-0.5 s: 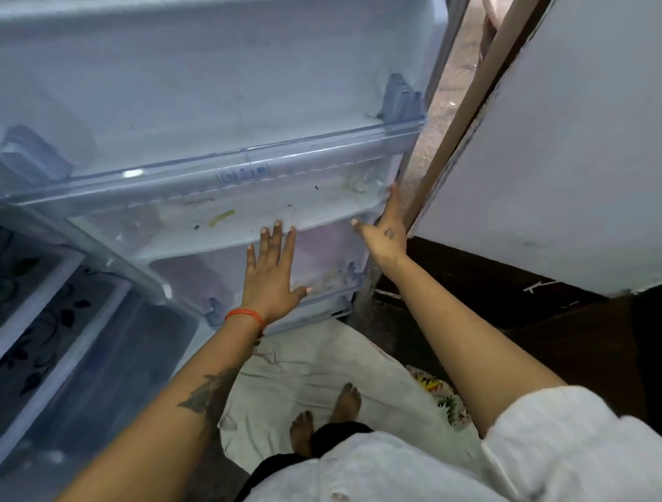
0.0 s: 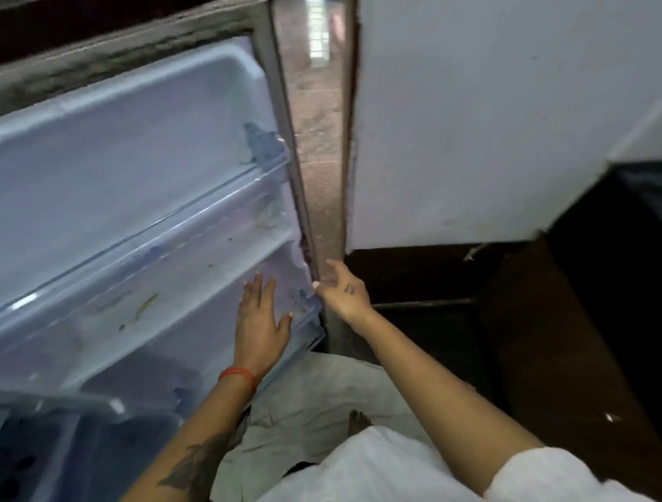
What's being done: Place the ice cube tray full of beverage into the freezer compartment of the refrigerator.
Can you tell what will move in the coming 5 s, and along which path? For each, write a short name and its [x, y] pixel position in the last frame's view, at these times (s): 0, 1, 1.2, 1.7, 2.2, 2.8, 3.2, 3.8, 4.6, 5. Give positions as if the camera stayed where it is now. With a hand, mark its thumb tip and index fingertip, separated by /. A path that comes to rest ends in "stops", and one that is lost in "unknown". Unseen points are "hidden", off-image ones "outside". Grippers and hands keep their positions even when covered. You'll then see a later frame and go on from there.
white ice cube tray with star and heart molds: hidden outside outside outside outside outside outside [402, 447] outside outside
left hand: [287, 314]/[271, 278] outside outside outside outside outside outside [296, 492]/[300, 485] outside outside
right hand: [312, 282]/[325, 262] outside unknown

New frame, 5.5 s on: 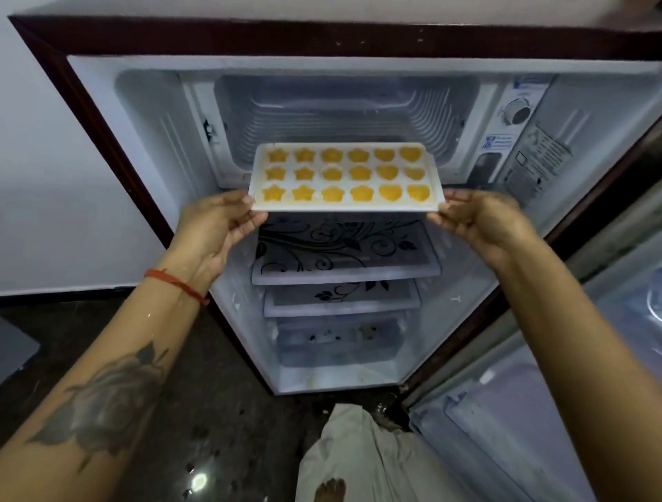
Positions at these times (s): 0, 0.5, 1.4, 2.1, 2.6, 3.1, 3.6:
white ice cube tray with star and heart molds: [345, 176] [341, 143] [331, 135] stops
maroon refrigerator door with white inner shelves: [579, 404] [579, 404] [579, 404] outside outside hidden outside
left hand: [251, 201]/[253, 195] [261, 159]/[265, 154] [356, 326]/[343, 297] outside outside outside outside
right hand: [439, 212]/[433, 196] [418, 168]/[414, 149] [419, 322]/[424, 302] outside unknown

